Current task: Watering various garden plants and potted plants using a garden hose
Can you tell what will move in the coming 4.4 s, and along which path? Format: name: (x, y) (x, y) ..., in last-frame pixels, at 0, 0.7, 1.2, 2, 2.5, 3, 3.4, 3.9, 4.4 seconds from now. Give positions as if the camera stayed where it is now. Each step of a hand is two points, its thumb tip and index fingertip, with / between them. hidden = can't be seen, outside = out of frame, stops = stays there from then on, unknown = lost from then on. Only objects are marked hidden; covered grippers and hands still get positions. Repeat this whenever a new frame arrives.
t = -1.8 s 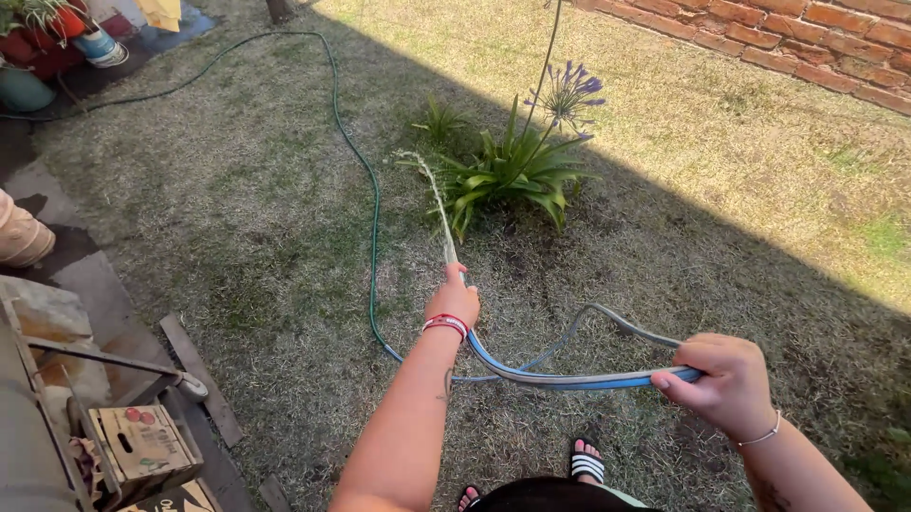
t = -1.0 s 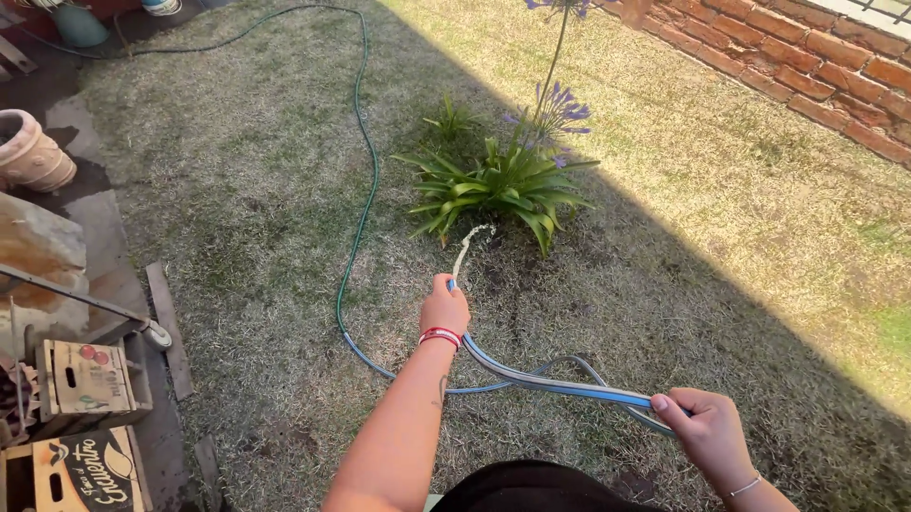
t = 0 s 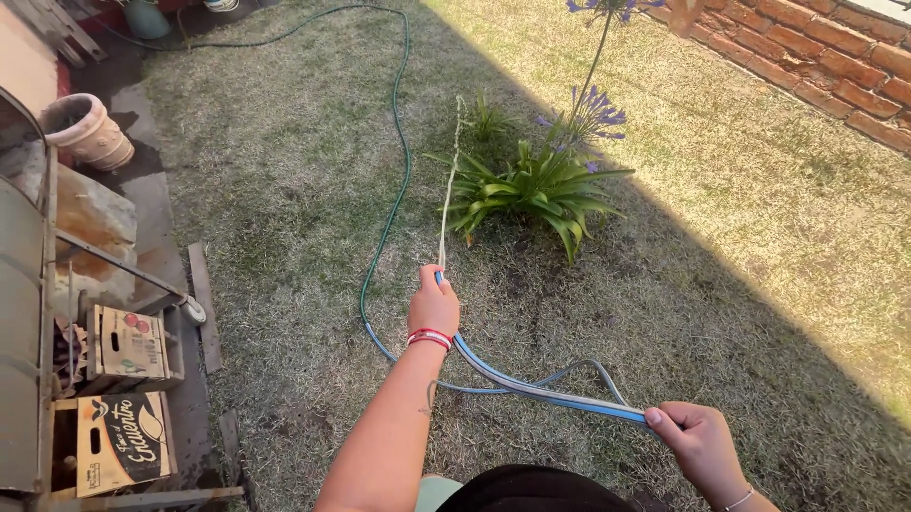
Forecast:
blue, grey and green garden hose: (524, 388) (523, 393) (523, 396) (531, 403) (552, 405) (563, 405) (565, 409) stops
left hand: (441, 281)/(442, 275) (443, 286)/(444, 280) (445, 287)/(445, 281) (457, 285)/(458, 278) (480, 284)/(481, 279) (490, 279)/(492, 274) (496, 290)/(499, 288) (501, 298)/(503, 297) (509, 281)/(508, 275)
right hand: (645, 411)/(678, 444) (645, 409)/(671, 443) (646, 413)/(679, 443) (655, 417)/(681, 452) (682, 431)/(717, 465) (694, 441)/(727, 479) (698, 446)/(729, 483) (700, 449)/(732, 489) (704, 452)/(738, 489)

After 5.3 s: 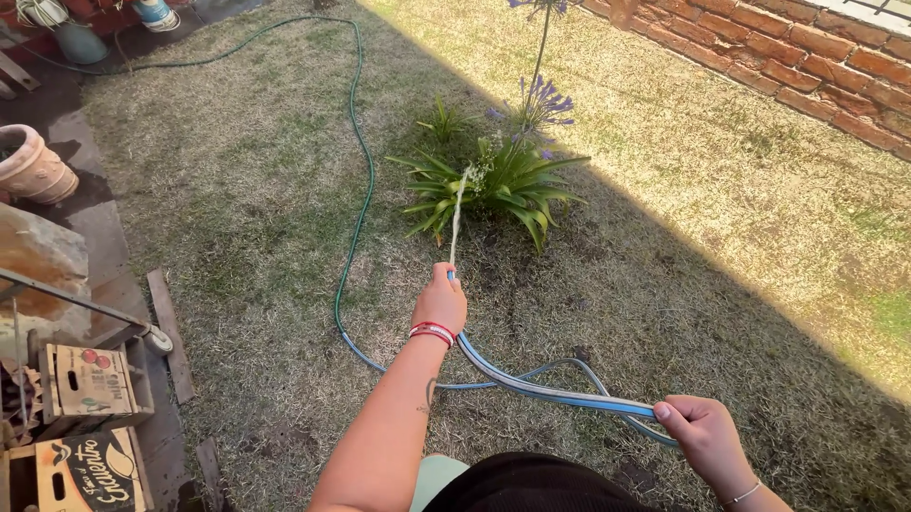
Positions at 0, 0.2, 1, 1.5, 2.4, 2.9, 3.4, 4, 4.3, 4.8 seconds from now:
blue, grey and green garden hose: (530, 388) (519, 393) (492, 396) (504, 390) (517, 391) (540, 392) (546, 391) (562, 396) (576, 401) (585, 404)
left hand: (454, 279)/(454, 274) (436, 287)/(435, 282) (397, 312)/(398, 308) (398, 314)/(398, 308) (427, 326)/(429, 324) (462, 307)/(465, 307) (477, 293)/(478, 291) (504, 290)/(508, 289) (527, 285)/(531, 282) (546, 281)/(549, 278)
right hand: (654, 405)/(685, 437) (643, 402)/(674, 431) (609, 376)/(641, 399) (617, 369)/(649, 391) (631, 377)/(668, 400) (662, 396)/(698, 427) (665, 398)/(699, 430) (686, 414)/(722, 448) (704, 429)/(737, 468) (711, 445)/(743, 487)

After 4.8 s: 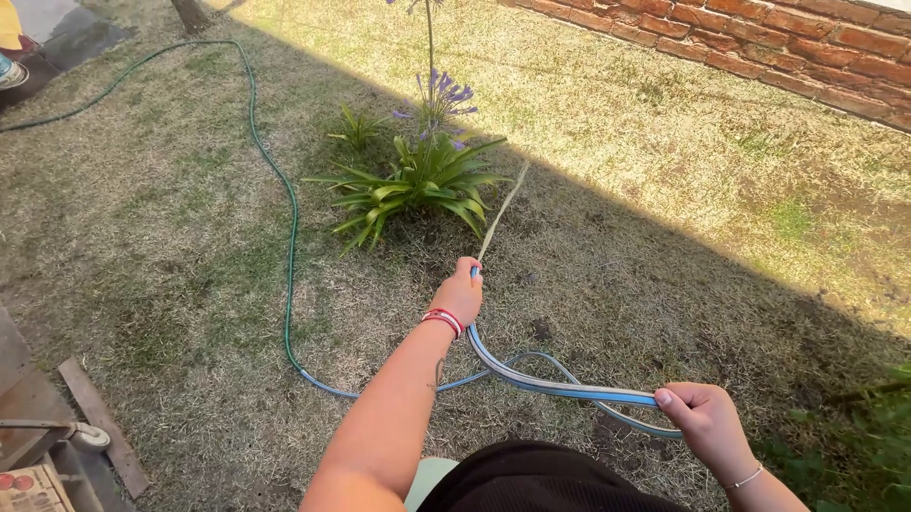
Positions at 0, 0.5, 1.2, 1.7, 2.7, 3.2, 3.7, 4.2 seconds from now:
blue, grey and green garden hose: (538, 385) (542, 387) (557, 400) (571, 413) (480, 411) (465, 412) (469, 393) (457, 368)
left hand: (476, 275)/(480, 271) (482, 269)/(489, 266) (517, 285)/(524, 284) (543, 288)/(549, 288) (400, 317)/(402, 314) (373, 335)/(375, 331) (375, 321)/(372, 317) (365, 299)/(364, 296)
right hand: (655, 392)/(690, 422) (659, 396)/(696, 426) (680, 424)/(711, 460) (697, 450)/(729, 490) (593, 405)/(629, 432) (570, 383)/(608, 398) (569, 365)/(604, 378) (553, 340)/(586, 351)

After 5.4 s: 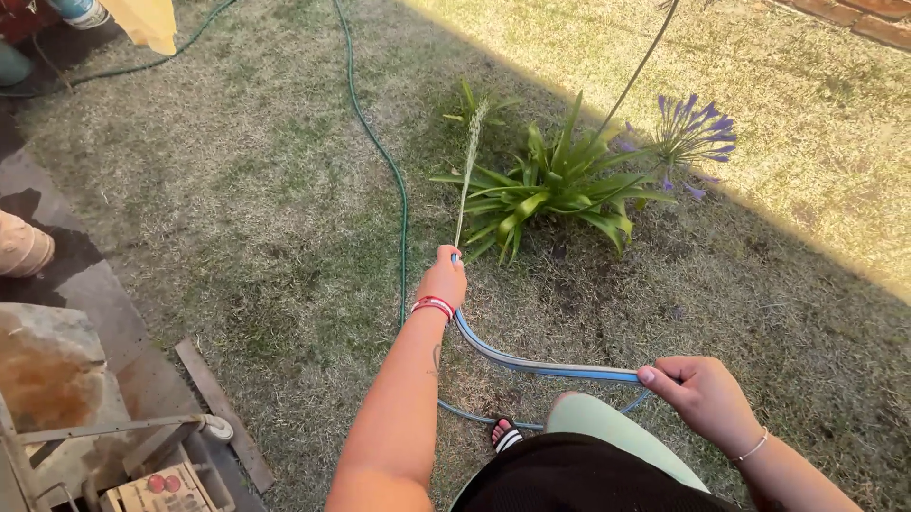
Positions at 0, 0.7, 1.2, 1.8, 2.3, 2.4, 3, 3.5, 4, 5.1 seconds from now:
blue, grey and green garden hose: (527, 366) (538, 205) (559, 173) (549, 160) (543, 176) (545, 176) (544, 191) (547, 192) (544, 198) (539, 206)
left hand: (454, 262)/(457, 260) (455, 153)/(460, 149) (473, 126)/(462, 105) (465, 104)/(467, 99) (466, 126)/(460, 111) (467, 138)/(462, 121) (468, 148)/(466, 142) (470, 148)/(467, 144) (470, 161)/(463, 154) (466, 168)/(470, 164)
right hand: (638, 371)/(677, 400) (643, 197)/(667, 230) (659, 169)/(675, 202) (653, 159)/(671, 190) (645, 165)/(672, 191) (645, 163)/(671, 191) (640, 176)/(674, 199) (642, 179)/(675, 202) (643, 181)/(675, 206) (634, 194)/(665, 218)

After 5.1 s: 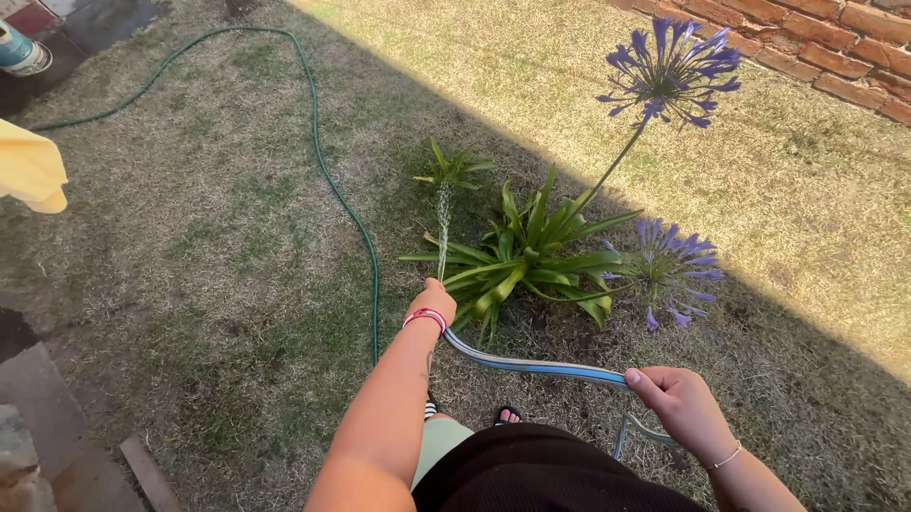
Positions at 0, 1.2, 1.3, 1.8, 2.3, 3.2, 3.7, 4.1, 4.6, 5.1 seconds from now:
blue, grey and green garden hose: (518, 366) (520, 355) (518, 356) (523, 352) (534, 348) (546, 348) (547, 350) (556, 357) (575, 369) (572, 373)
left hand: (436, 304)/(440, 297) (436, 287)/(438, 281) (434, 285)/(437, 278) (441, 284)/(440, 277) (453, 278)/(456, 273) (471, 263)/(473, 264) (467, 255)/(467, 255) (484, 272)/(486, 272) (508, 288)/(513, 291) (515, 292)/(519, 301)
right hand: (625, 373)/(661, 405) (626, 364)/(663, 394) (624, 364)/(662, 393) (630, 362)/(666, 392) (644, 361)/(678, 396) (658, 367)/(691, 402) (657, 374)/(691, 410) (670, 377)/(704, 414) (693, 385)/(725, 428) (689, 384)/(719, 426)

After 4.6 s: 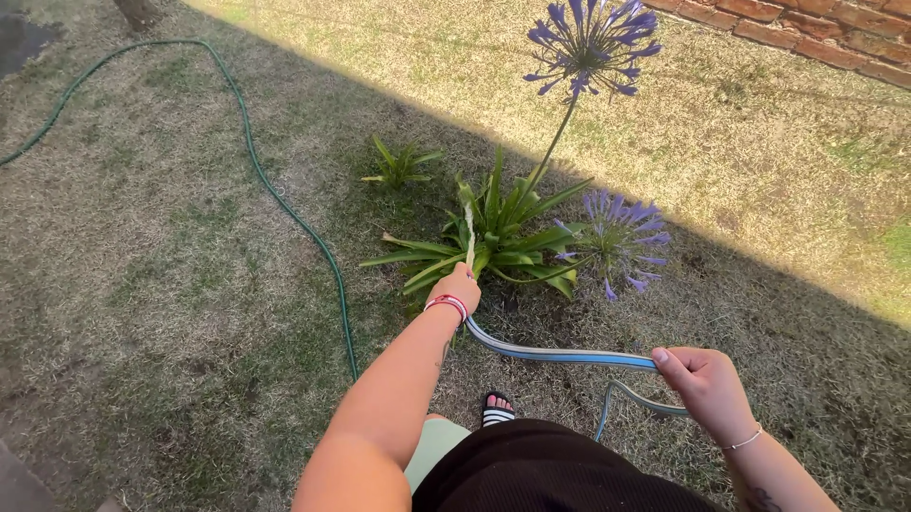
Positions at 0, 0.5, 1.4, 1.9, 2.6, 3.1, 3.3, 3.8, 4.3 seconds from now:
blue, grey and green garden hose: (541, 354) (539, 358) (466, 371) (456, 367) (475, 351) (487, 352) (480, 354) (436, 375) (336, 416)
left hand: (466, 283)/(471, 284) (473, 285)/(479, 293) (360, 306)/(366, 306) (346, 306)/(352, 305) (380, 300)/(383, 301) (384, 270)/(388, 267) (379, 279)/(381, 277) (313, 332)/(315, 329) (197, 436)/(200, 431)
right hand: (652, 352)/(686, 387) (649, 352)/(681, 387) (572, 350)/(607, 373) (557, 349)/(593, 369) (576, 331)/(612, 355) (592, 340)/(629, 361) (584, 339)/(622, 360) (528, 334)/(563, 350) (408, 344)/(438, 337)

